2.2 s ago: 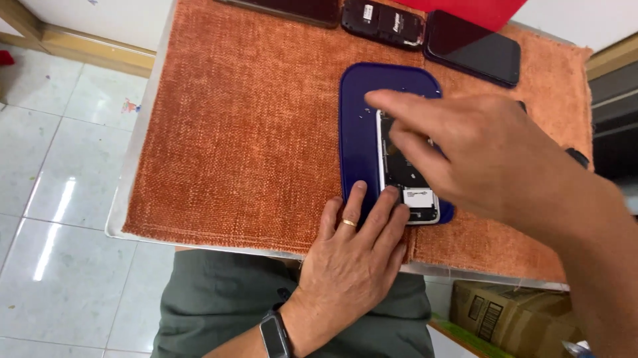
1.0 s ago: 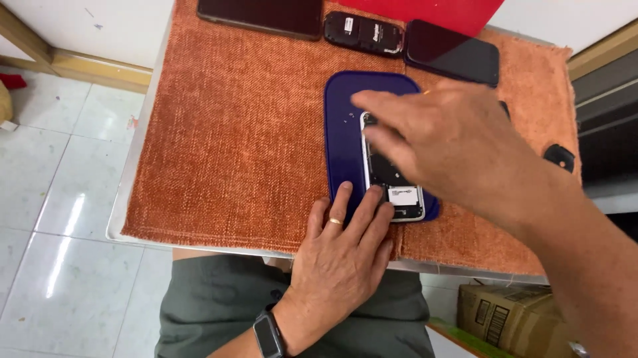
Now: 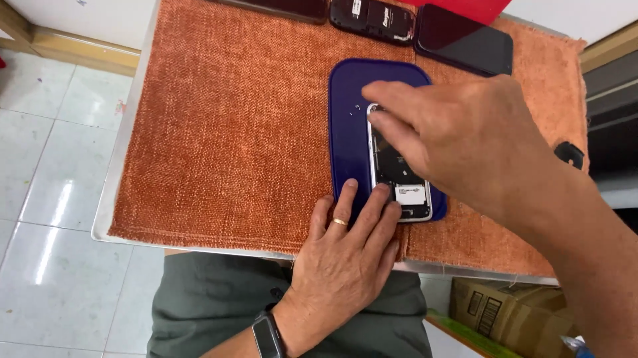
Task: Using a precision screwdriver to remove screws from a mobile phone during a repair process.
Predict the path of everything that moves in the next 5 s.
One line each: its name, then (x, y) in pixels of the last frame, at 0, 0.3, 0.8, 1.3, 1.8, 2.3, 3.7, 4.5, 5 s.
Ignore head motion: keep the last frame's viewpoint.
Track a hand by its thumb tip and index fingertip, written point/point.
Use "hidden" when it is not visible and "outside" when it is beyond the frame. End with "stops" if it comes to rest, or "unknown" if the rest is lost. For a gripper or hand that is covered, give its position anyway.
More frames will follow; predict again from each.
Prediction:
gold precision screwdriver: (384, 142) (384, 147) (391, 145) (395, 140) (394, 142) (393, 143) (410, 130) (401, 143) (405, 138)
left hand: (398, 241)/(397, 204) (396, 241)/(398, 202) (400, 240)/(401, 205) (412, 246)/(396, 215) (403, 240)/(396, 218) (403, 240)/(398, 218) (406, 250)/(408, 216) stops
right hand: (378, 126)/(364, 94) (378, 119)/(372, 105) (392, 128)/(376, 100) (396, 140)/(370, 85) (383, 121)/(384, 98) (394, 127)/(382, 101) (365, 120)/(381, 87) (408, 154)/(422, 146) (385, 147)/(389, 149)

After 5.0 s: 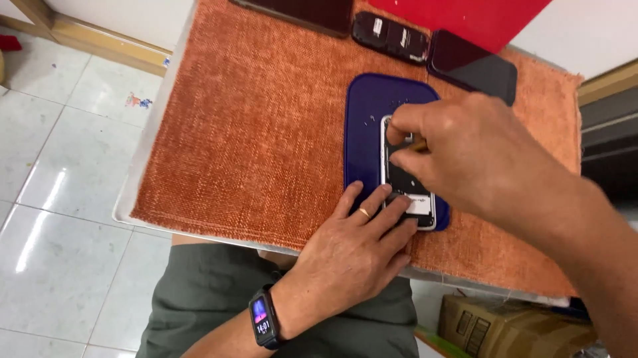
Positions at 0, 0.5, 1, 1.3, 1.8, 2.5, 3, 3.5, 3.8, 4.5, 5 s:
gold precision screwdriver: (419, 145) (400, 174) (396, 177) (393, 178) (409, 175) (500, 172) (447, 146) (440, 145) (437, 147) (442, 141) (436, 145)
left hand: (410, 251)/(414, 222) (409, 251)/(413, 222) (318, 208)/(316, 188) (325, 192)/(324, 165) (335, 144)/(311, 171) (400, 257)/(409, 221) stops
right hand: (399, 152)/(402, 155) (393, 184)/(401, 166) (404, 184)/(399, 175) (406, 185)/(399, 173) (422, 181)/(417, 173) (521, 173)/(540, 172) (473, 119)/(461, 117) (456, 120)/(448, 116) (454, 121)/(446, 115) (426, 131)/(435, 103) (437, 120)/(443, 101)

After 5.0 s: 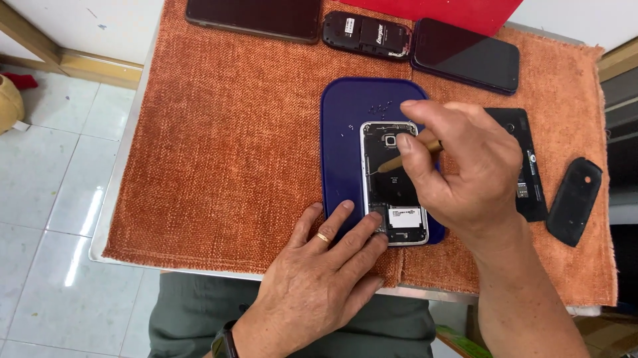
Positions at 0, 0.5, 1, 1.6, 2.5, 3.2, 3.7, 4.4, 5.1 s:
gold precision screwdriver: (407, 158) (406, 158) (378, 168) (377, 179) (381, 169) (375, 174) (376, 170) (392, 154) (371, 170)
left hand: (385, 278)/(385, 240) (384, 277)/(384, 240) (383, 277)/(385, 241) (380, 280)/(383, 243) (374, 283)/(378, 245) (373, 281)/(379, 244) (376, 285)/(378, 246) (376, 283)/(385, 237) (393, 316)/(391, 241)
right hand: (406, 130)/(409, 108) (399, 131)/(404, 110) (390, 145)/(356, 125) (376, 151)/(367, 141) (373, 144)/(369, 125) (363, 145)/(364, 124) (385, 154)/(353, 113) (380, 170)/(387, 75) (387, 167)/(343, 130)

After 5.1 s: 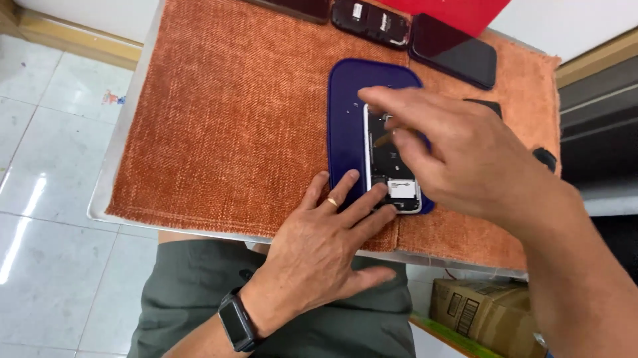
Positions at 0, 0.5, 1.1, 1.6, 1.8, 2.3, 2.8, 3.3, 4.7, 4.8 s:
gold precision screwdriver: (388, 137) (386, 144) (385, 136) (381, 136) (387, 135) (385, 140) (399, 137) (410, 127) (384, 140) (387, 136)
left hand: (396, 274)/(394, 208) (386, 262)/(393, 209) (383, 260)/(392, 209) (384, 255)/(389, 209) stops
right hand: (402, 134)/(365, 99) (387, 127)/(370, 94) (390, 119)/(371, 91) (391, 121)/(366, 98) (388, 108)/(384, 94) (393, 117)/(372, 84) (389, 111)/(392, 89) (386, 115)/(381, 86) (384, 117)/(373, 93) (388, 110)/(373, 90)

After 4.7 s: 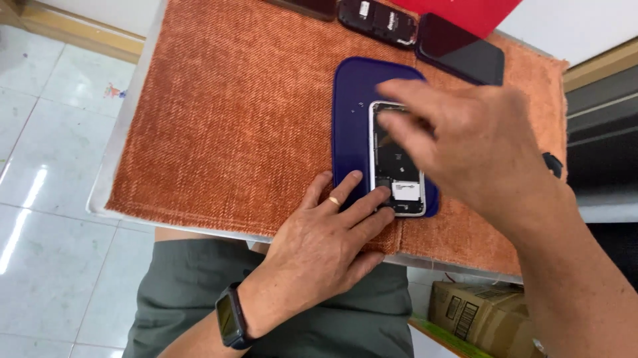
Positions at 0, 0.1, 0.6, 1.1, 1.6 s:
gold precision screwdriver: (389, 137) (392, 133) (386, 137) (392, 135) (409, 119)
right hand: (389, 114)/(379, 88) (394, 107)/(379, 86) (390, 118)/(362, 92) (400, 108)/(377, 83) (394, 116)/(385, 73)

